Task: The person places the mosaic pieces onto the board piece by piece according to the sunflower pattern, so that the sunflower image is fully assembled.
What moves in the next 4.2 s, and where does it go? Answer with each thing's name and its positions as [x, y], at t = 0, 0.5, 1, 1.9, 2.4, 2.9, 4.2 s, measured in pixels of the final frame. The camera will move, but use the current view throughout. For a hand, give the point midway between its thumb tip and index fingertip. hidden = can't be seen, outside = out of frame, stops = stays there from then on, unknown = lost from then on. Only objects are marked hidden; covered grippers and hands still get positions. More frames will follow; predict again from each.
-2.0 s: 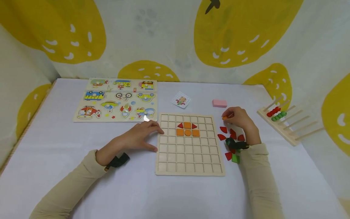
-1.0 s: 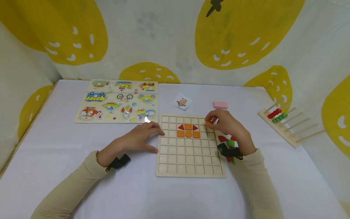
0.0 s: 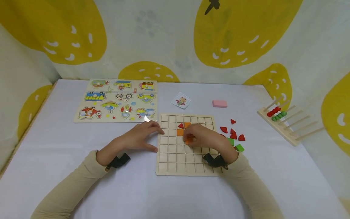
red triangle tile: [233, 122] [233, 122] [233, 122] [233, 122] [233, 120] [231, 119] [200, 139]
right hand: [190, 145] [191, 143] [202, 132] [232, 121] [234, 122] [232, 121] [203, 142]

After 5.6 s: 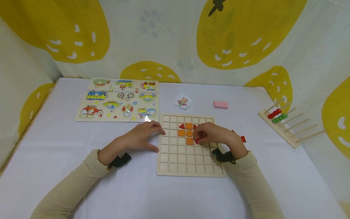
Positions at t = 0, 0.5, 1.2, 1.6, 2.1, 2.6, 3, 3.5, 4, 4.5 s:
red triangle tile: [233, 133] [233, 133] [233, 133] [233, 133] [232, 131] [231, 130] [226, 130] [210, 135] [196, 137] [183, 139]
right hand: [201, 142] [211, 137] [235, 131] [236, 132] [236, 132] [235, 132] [230, 132] [214, 138] [199, 141] [186, 142]

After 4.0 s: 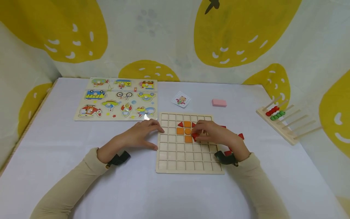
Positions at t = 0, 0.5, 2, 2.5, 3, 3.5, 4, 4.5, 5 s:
red triangle tile: [194, 135] [182, 137] stops
right hand: [197, 139] [185, 140] [192, 139] [204, 138] [219, 133] [232, 139] stops

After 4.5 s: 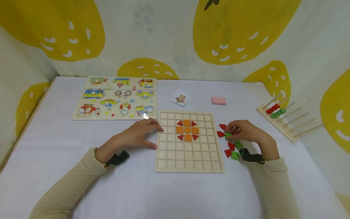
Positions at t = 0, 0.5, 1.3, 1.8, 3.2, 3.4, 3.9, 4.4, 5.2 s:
green square tile: [228, 136] [228, 136] [207, 143] [195, 146] [188, 146] stops
right hand: [231, 137] [230, 138] [208, 147] [198, 150] [202, 143] [210, 139] [221, 137] [222, 136] [219, 138]

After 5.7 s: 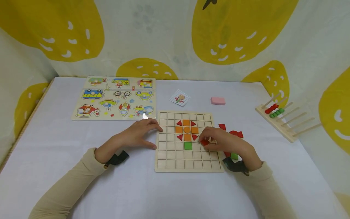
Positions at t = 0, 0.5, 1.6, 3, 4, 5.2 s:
red quarter-circle tile: [205, 142] [198, 147] stops
red quarter-circle tile: [222, 127] [222, 127] hidden [220, 129] [220, 130] [205, 145]
right hand: [205, 147] [202, 150] [212, 140] [223, 128] [223, 134] [208, 147]

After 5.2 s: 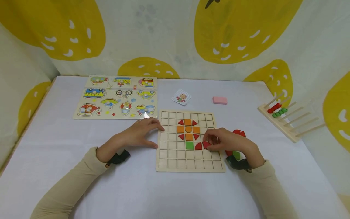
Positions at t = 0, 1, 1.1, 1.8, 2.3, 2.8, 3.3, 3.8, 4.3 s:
red quarter-circle tile: [237, 131] hidden hidden [237, 132] [237, 132] [224, 131] [222, 131] stops
right hand: [209, 147] [219, 139] [223, 137] [240, 132] [242, 135] [232, 134] [225, 134] stops

